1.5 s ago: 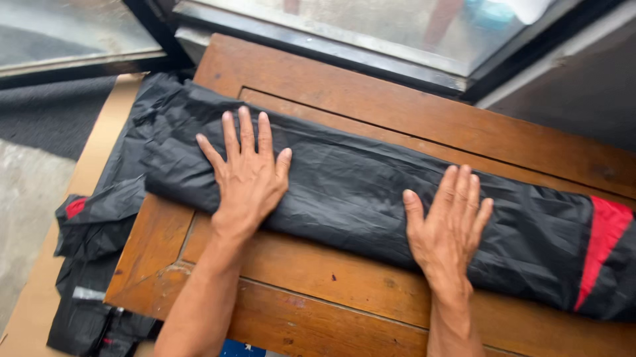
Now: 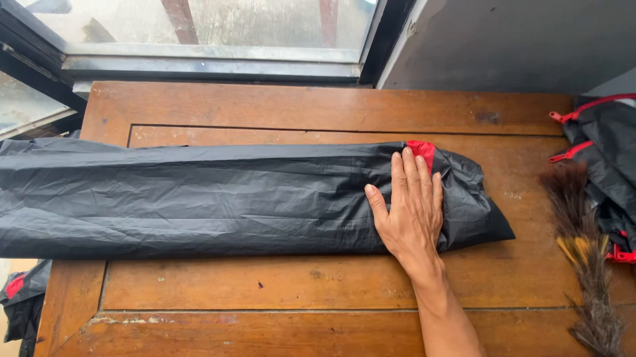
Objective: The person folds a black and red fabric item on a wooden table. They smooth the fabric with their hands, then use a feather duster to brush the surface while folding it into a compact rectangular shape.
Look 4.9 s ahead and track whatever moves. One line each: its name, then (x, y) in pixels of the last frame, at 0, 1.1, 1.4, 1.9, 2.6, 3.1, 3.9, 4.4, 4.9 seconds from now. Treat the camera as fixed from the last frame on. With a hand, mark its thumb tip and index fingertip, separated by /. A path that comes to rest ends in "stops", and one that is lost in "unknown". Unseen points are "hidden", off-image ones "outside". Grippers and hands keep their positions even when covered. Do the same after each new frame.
black and red rain garment: (234, 200) (241, 200) (234, 197) (239, 198) (279, 195) (281, 195) (285, 196) (292, 195) (318, 196)
left hand: outside/(447, 341) (314, 163)/(314, 146) (314, 164)/(313, 145) (314, 162)/(315, 143) (297, 163)/(299, 135) (297, 164)/(297, 134) (303, 166)/(302, 136) (305, 166)/(302, 135) (291, 167)/(289, 138)
right hand: (367, 189)/(396, 154) (401, 188)/(429, 153) (381, 202)/(403, 157) (431, 180)/(461, 150) (434, 186)/(452, 158) (304, 213)/(321, 161) (313, 194)/(341, 149) (291, 214)/(314, 161) (384, 185)/(412, 146)

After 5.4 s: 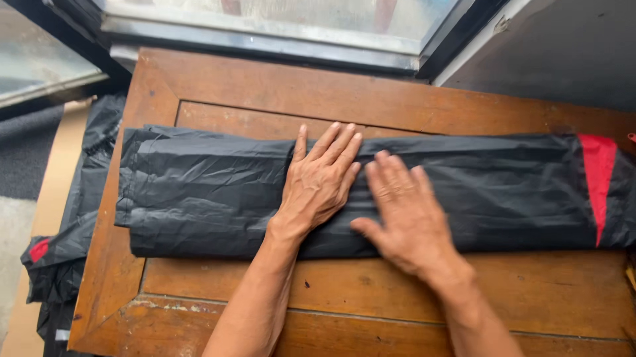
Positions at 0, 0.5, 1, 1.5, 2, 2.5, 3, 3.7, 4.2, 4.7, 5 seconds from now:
black and red rain garment: (383, 196) (389, 198) (395, 201) (354, 203) (364, 192) (355, 198) (318, 205) (337, 218) (341, 234) (337, 248) (334, 243)
left hand: (357, 165)/(360, 134) (370, 167)/(374, 136) (271, 159)/(267, 127) (227, 148)/(221, 120) (232, 146)/(224, 119) (270, 157)/(264, 122) (309, 180)/(303, 145) (299, 186)/(283, 145) (299, 211)/(278, 165) (285, 213)/(259, 198) (272, 209)/(244, 193)
right hand: (354, 223)/(370, 166) (400, 205)/(427, 155) (413, 205)/(443, 156) (230, 239)/(248, 168) (329, 183)/(352, 133) (388, 188)/(430, 149) (431, 183)/(468, 151) (457, 191)/(482, 165) (478, 205)/(501, 212) (477, 237)/(490, 210) (487, 229)/(507, 222)

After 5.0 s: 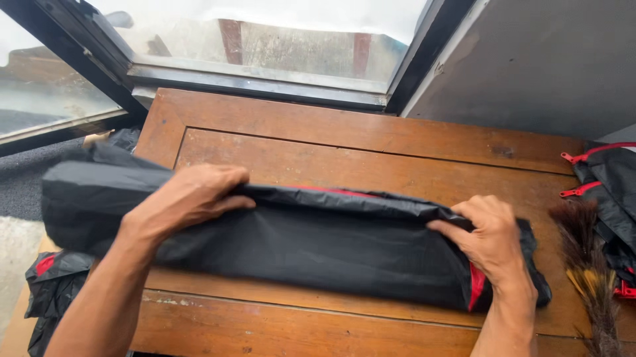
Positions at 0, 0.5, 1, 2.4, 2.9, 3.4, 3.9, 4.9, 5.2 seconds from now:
black and red rain garment: (303, 236) (311, 204) (283, 212) (242, 216) (247, 216) (276, 220) (301, 211) (310, 213) (326, 212)
left hand: (252, 206)/(230, 192) (230, 218)/(234, 227) (344, 278)/(340, 228) (376, 271)/(378, 199) (385, 278)/(386, 200) (374, 271)/(372, 195) (383, 269)/(381, 190) (374, 259)/(368, 183) (365, 251)/(354, 173)
right hand: (432, 226)/(448, 220) (460, 258)/(439, 247) (411, 279)/(420, 256) (355, 214)/(382, 177) (431, 203)/(476, 180) (421, 218)/(451, 185) (389, 215)/(425, 178) (392, 215)/(423, 181) (407, 209)/(444, 186)

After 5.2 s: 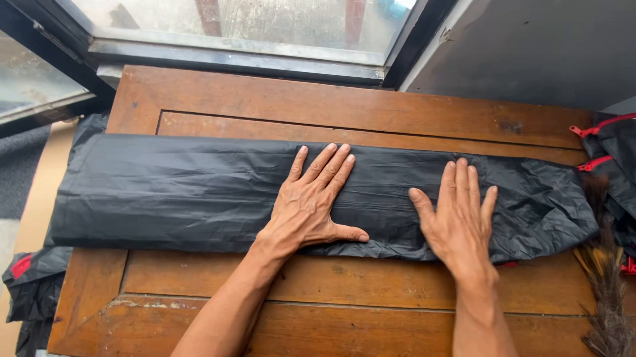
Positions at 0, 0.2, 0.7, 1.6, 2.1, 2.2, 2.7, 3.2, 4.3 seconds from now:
black and red rain garment: (323, 200) (328, 199) (334, 201) (340, 202) (336, 199) (325, 196) (296, 194) (251, 194) (291, 196)
left hand: (367, 242)/(352, 157) (356, 224)/(355, 157) (370, 242)/(355, 157) (367, 237)/(359, 162) (328, 223)/(308, 144) (330, 218)/(308, 141) (249, 188)/(237, 131) (181, 142)/(170, 108) (173, 139)/(166, 106)
right hand: (411, 193)/(450, 166) (322, 210)/(354, 157) (444, 183)/(480, 159) (347, 198)/(378, 158) (355, 193)/(387, 155) (337, 187)/(371, 152) (283, 189)/(311, 145) (204, 187)/(240, 136) (305, 168)/(351, 138)

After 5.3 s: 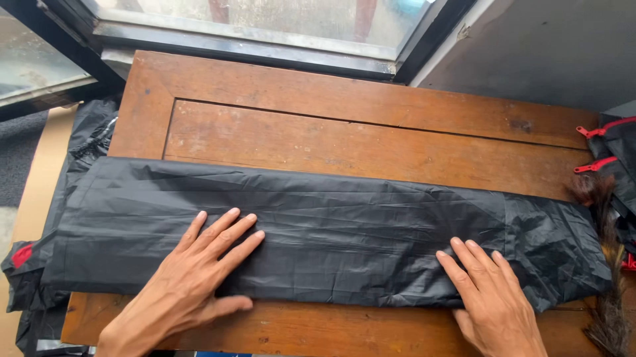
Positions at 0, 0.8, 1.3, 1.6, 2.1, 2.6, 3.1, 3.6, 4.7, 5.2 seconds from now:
black and red rain garment: (333, 238) (345, 182) (336, 180) (331, 190) (327, 190) (324, 181) (311, 183) (310, 169) (298, 169) (315, 164)
brown feather duster: (611, 260) (611, 260) (611, 260) (611, 260) (597, 259) (576, 234) (548, 198) (530, 144) (425, 113) (431, 113)
left hand: (251, 304)/(261, 234) (211, 108)/(192, 62) (268, 176)/(262, 136) (283, 183)/(278, 137) (372, 197)/(364, 160) (375, 207)/(368, 159) (373, 204)/(368, 156) (374, 201)/(374, 153) (365, 197)/(362, 150) (370, 196)/(367, 150)
right hand: (474, 307)/(442, 255) (527, 173)/(588, 147) (452, 216)/(462, 188) (535, 238)/(562, 216) (589, 313)/(624, 305) unknown

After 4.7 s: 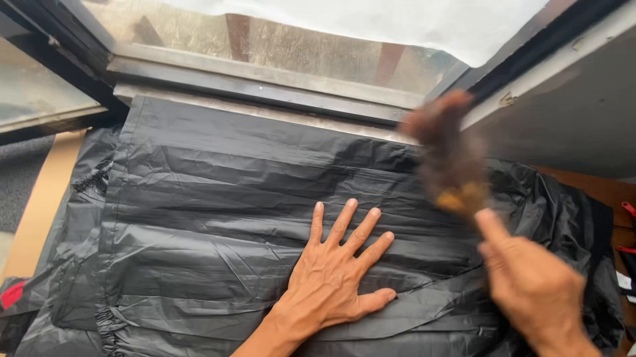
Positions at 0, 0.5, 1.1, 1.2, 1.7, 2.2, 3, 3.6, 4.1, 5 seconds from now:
black and red rain garment: (318, 253) (338, 248) (301, 257) (298, 262) (319, 233) (262, 242) (296, 251) (336, 266) (338, 267) (345, 276)
brown feather duster: (462, 193) (469, 191) (385, 230) (362, 201) (190, 191) (175, 149) (433, 169) (499, 257) (590, 334) (592, 335)
left hand: (395, 297)/(392, 237) (400, 294)/(398, 237) (387, 302)/(377, 248) (379, 292)/(376, 240) (382, 261)/(393, 234) (225, 185)/(214, 164) (252, 193)/(229, 159) (324, 225)/(322, 192) outside (377, 158)/(383, 139)
right hand: (488, 248)/(486, 218) (492, 245)/(489, 215) (437, 245)/(418, 229) (409, 221)/(387, 203) (256, 189)/(228, 181) (247, 172)/(222, 146) (446, 215)/(447, 190) (518, 315)/(523, 285) outside outside

